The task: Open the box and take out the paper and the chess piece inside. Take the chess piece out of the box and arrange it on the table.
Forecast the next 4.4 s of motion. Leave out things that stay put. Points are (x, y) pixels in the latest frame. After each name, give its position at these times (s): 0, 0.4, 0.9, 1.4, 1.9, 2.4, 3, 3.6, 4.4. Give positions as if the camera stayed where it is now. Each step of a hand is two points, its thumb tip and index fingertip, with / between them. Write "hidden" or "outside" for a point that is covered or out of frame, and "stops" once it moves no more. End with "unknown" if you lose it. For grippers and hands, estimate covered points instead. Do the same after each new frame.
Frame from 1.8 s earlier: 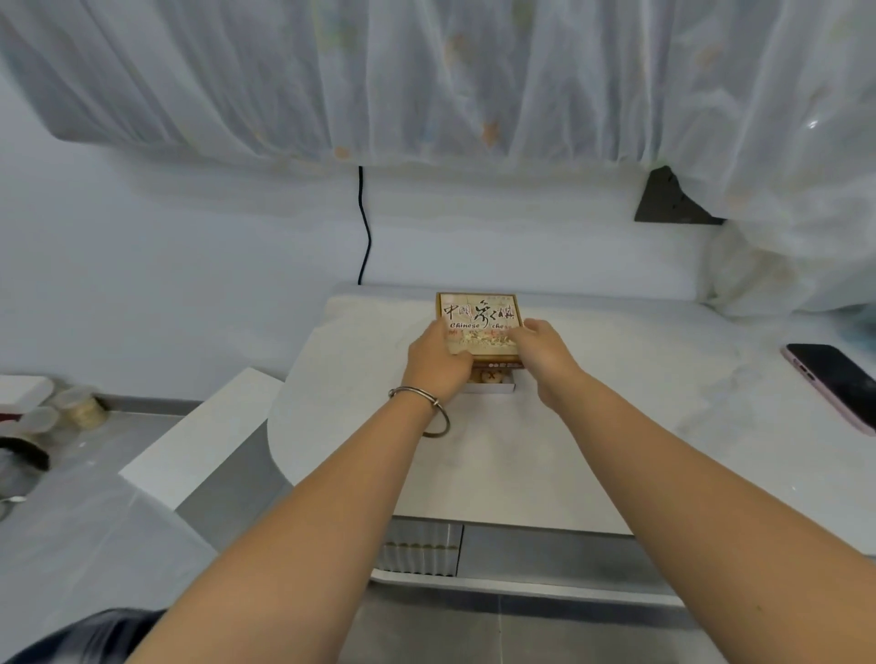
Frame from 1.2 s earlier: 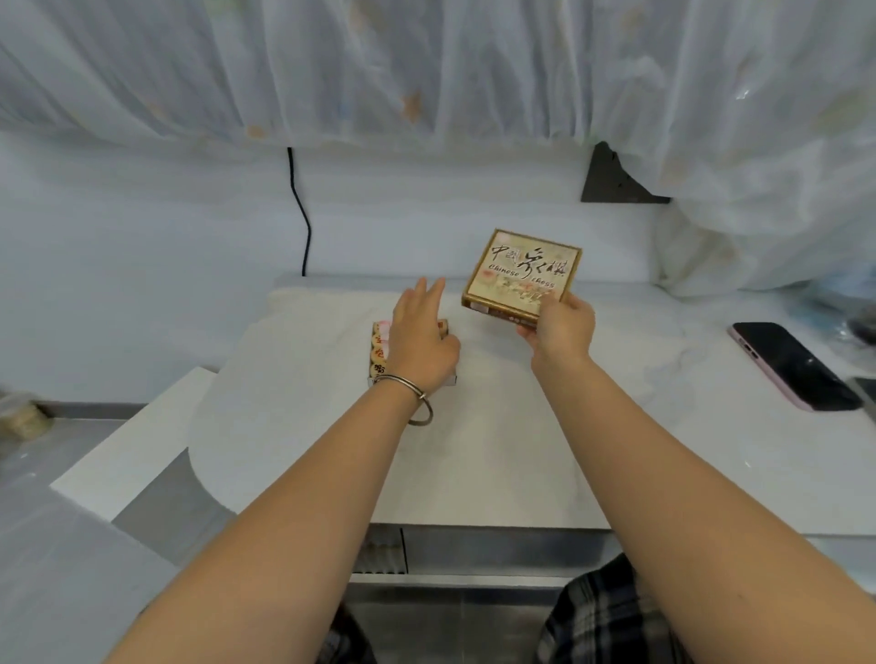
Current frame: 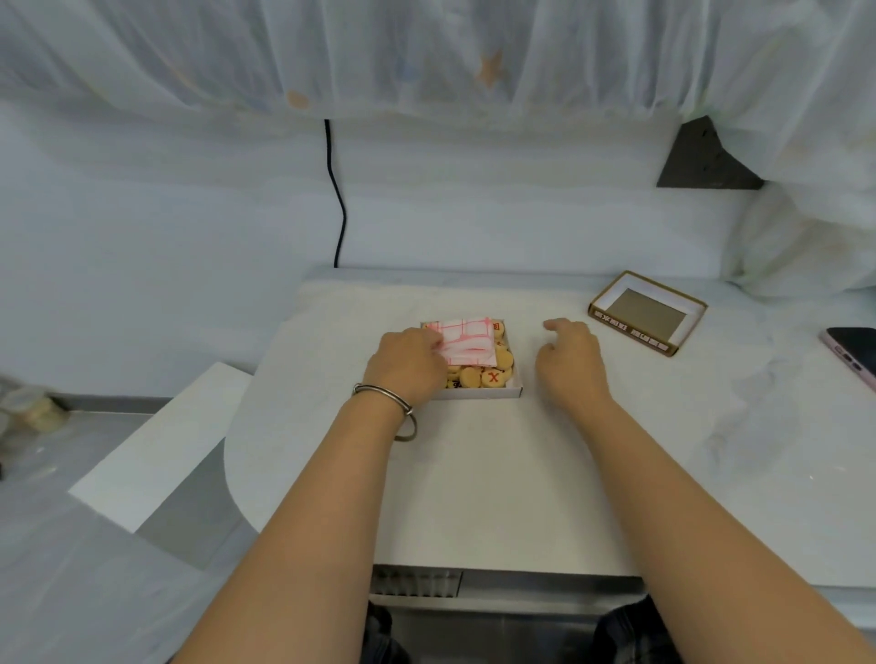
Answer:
white chess box tray: (472, 361) (472, 361) (472, 361) (472, 361) (501, 398) (509, 407) stops
folded red-lined paper: (465, 342) (472, 347) (392, 282) (360, 334) stops
left hand: (429, 353)/(438, 347) (445, 353)/(453, 336) (366, 282)/(375, 285) (391, 349)/(398, 308) (445, 369)/(446, 337) (482, 418)/(480, 389) (481, 385)/(482, 365) (499, 386)/(505, 367) (467, 388)/(477, 370)
right hand: (552, 342)/(548, 318) (493, 336)/(493, 348) (502, 318)/(501, 308) (514, 364)/(498, 336) (548, 372)/(529, 357) (533, 414)/(537, 401) (538, 399)/(544, 396) (543, 398)/(539, 392) (527, 406)/(525, 402)

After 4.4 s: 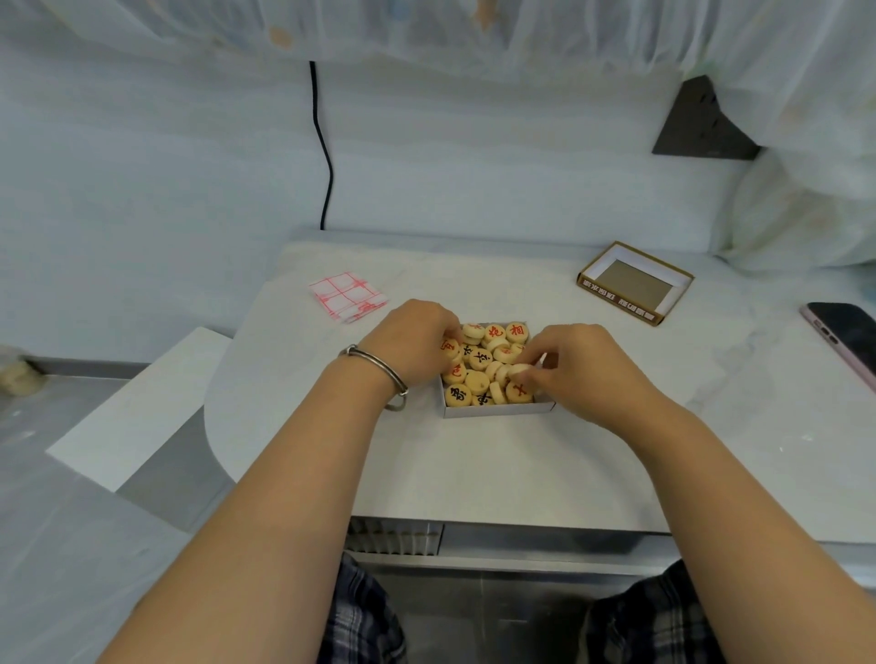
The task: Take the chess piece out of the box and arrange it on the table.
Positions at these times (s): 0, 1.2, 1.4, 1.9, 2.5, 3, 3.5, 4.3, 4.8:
handful of red-marked chess pieces: (450, 346) (471, 325) (474, 321) (449, 300) (453, 297) (474, 268) (467, 265) (477, 253) (477, 253)
handful of red-marked chess pieces: (521, 371) (531, 369) (547, 316) (519, 323) (529, 286) (507, 268) (510, 272) (505, 249) (505, 249)
left hand: (453, 349)/(463, 333) (458, 339)/(460, 335) (465, 317)/(466, 319) (446, 300)/(443, 301) (452, 297)/(449, 296) (478, 271)/(472, 262) (467, 274)/(462, 257) (476, 269)/(471, 246) (464, 276)/(473, 261)
right hand: (512, 368)/(511, 364) (524, 374)/(523, 354) (549, 307)/(543, 292) (522, 320)/(517, 321) (528, 289)/(548, 300) (496, 275)/(500, 264) (502, 280)/(506, 260) (516, 278)/(517, 249) (523, 283)/(504, 266)

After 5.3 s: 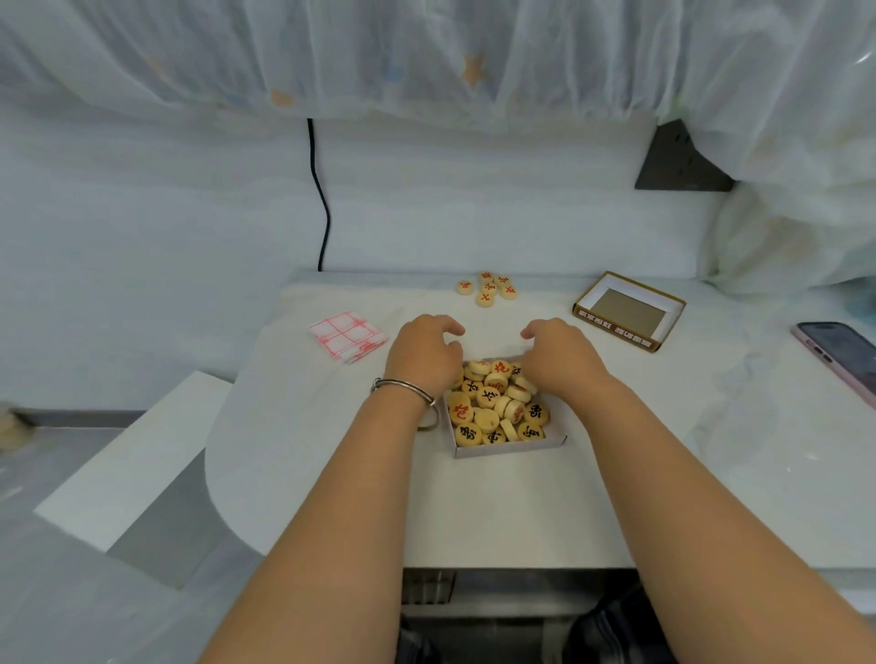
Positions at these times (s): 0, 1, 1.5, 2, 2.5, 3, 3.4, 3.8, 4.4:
handful of red-marked chess pieces: hidden (469, 370) (477, 375) (472, 373) (477, 346) (455, 313) (457, 311) (468, 304) (468, 295)
handful of red-marked chess pieces: hidden (498, 372) (505, 366) (510, 363) (512, 322) (513, 303) (513, 306) (495, 298) (500, 300)
left hand: (452, 337)/(463, 323) (469, 368)/(475, 354) (486, 374)/(480, 364) (480, 371)/(491, 344) (479, 348)/(484, 333) (459, 316)/(455, 305) (442, 311)/(439, 292) (444, 303)/(453, 289) (452, 308)/(469, 306)
right hand: (533, 353)/(527, 334) (486, 381)/(496, 365) (495, 364)/(501, 356) (508, 356)/(507, 353) (516, 319)/(517, 322) (520, 304)/(520, 305) (528, 306)/(525, 301) (520, 312)/(489, 315) (519, 315)/(496, 312)

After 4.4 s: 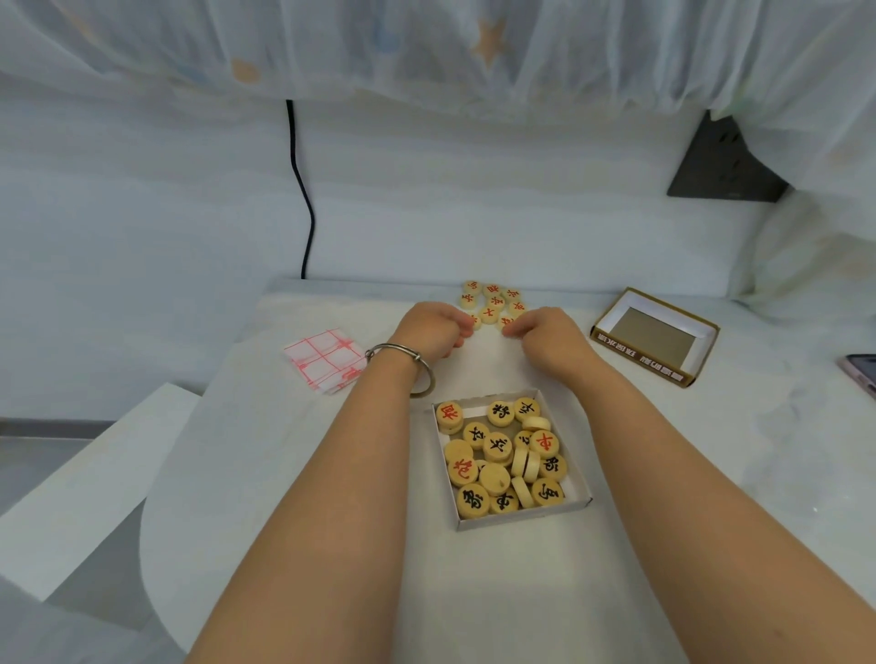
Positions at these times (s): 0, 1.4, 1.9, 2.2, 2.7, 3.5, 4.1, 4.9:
handful of red-marked chess pieces: hidden hidden (464, 457) (464, 444) (462, 432) (461, 429) (459, 418) (456, 421)
handful of red-marked chess pieces: hidden (545, 433) (543, 437) (533, 454) (524, 413) (527, 441) (526, 430) (539, 429)
left hand: (453, 329)/(472, 326) (459, 449)/(464, 416) (472, 457)/(478, 434) (472, 440)/(472, 419) (459, 416)/(463, 409) (469, 428)/(471, 405) (465, 422)/(474, 393) (463, 419)/(472, 390)
right hand: (529, 338)/(503, 332) (555, 438)/(526, 423) (548, 444)/(524, 427) (524, 460)/(517, 438) (513, 431)/(517, 408) (522, 448)/(500, 431) (515, 433)/(497, 417) (545, 408)/(527, 397)

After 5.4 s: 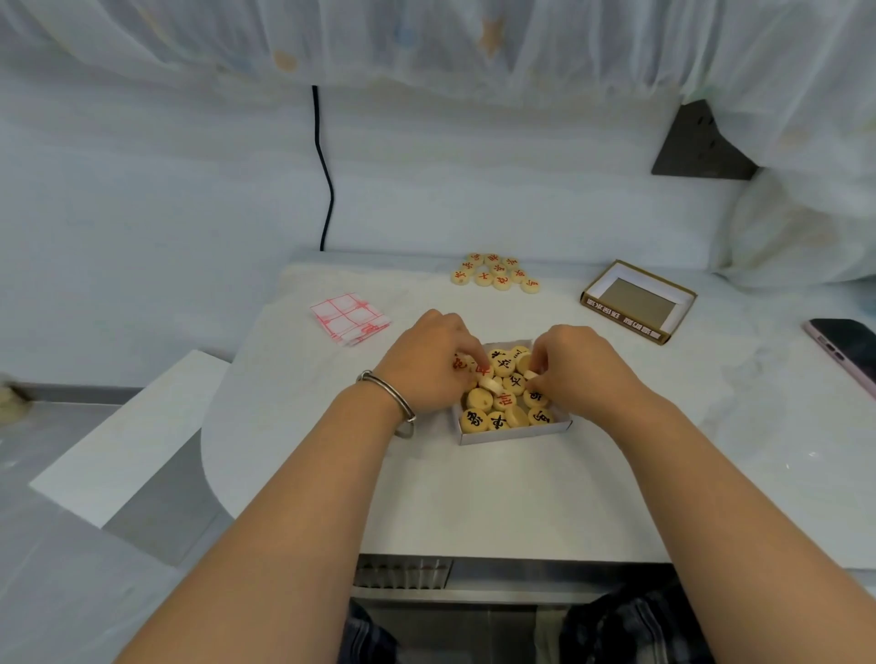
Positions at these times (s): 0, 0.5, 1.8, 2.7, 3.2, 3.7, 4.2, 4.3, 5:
handful of red-marked chess pieces: (467, 363) (477, 351) (456, 359) (459, 355) (462, 370) (463, 382) (464, 376) (464, 376) (471, 309)
handful of red-marked chess pieces: (531, 376) (528, 368) (505, 393) (509, 392) (506, 353) (484, 363) (514, 349) (514, 350) (518, 306)
left hand: (476, 364)/(492, 355) (475, 338)/(476, 338) (457, 345)/(460, 340) (458, 334)/(458, 341) (470, 367)/(459, 364) (474, 389)/(468, 354) (477, 377)/(470, 356) (477, 376)/(470, 357) (477, 304)/(471, 295)
right hand: (533, 376)/(537, 372) (524, 361)/(525, 365) (501, 394)/(524, 390) (508, 394)/(524, 391) (501, 351)/(493, 343) (482, 367)/(466, 350) (514, 346)/(495, 332) (510, 350)/(496, 337) (525, 306)/(517, 295)

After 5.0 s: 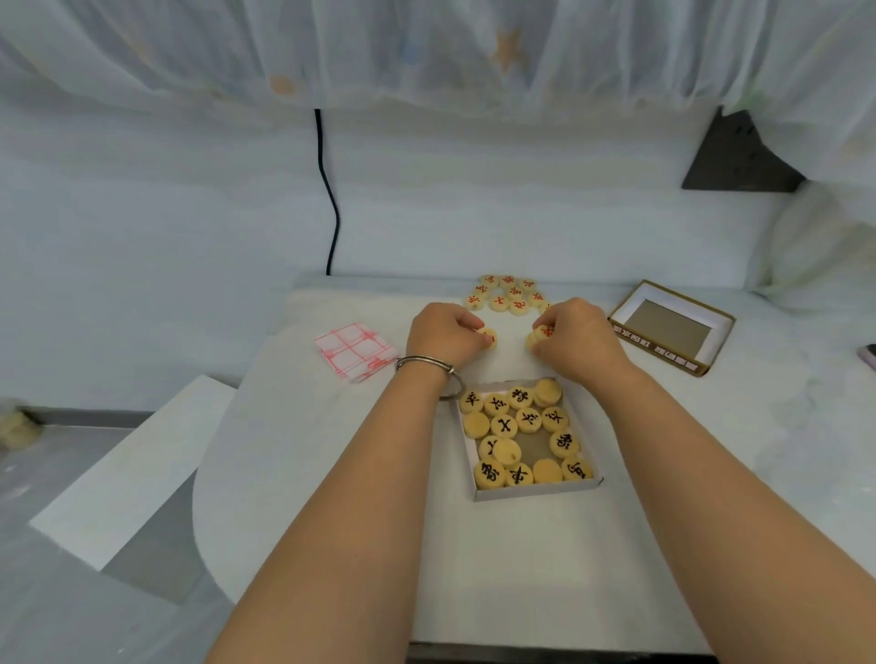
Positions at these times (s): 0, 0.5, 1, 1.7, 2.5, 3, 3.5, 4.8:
handful of red-marked chess pieces: (486, 337) (497, 309) (483, 304) (505, 305) (475, 299) stops
handful of red-marked chess pieces: (538, 337) (525, 303) (539, 305) (552, 305) (560, 309) (540, 312) (557, 312) (557, 312)
left hand: (493, 335)/(486, 324) (497, 311)/(499, 305) (471, 306)/(466, 288) (503, 306)/(511, 312) (510, 328)/(527, 322) (493, 319)/(512, 320) (496, 371)/(515, 363) (483, 409)/(478, 401)
right hand: (546, 336)/(536, 323) (520, 310)/(524, 297) (529, 317)/(541, 311) (571, 311)/(562, 294) (567, 306)/(570, 321) (558, 322)/(549, 324) (570, 353)/(543, 346) (557, 377)/(558, 386)

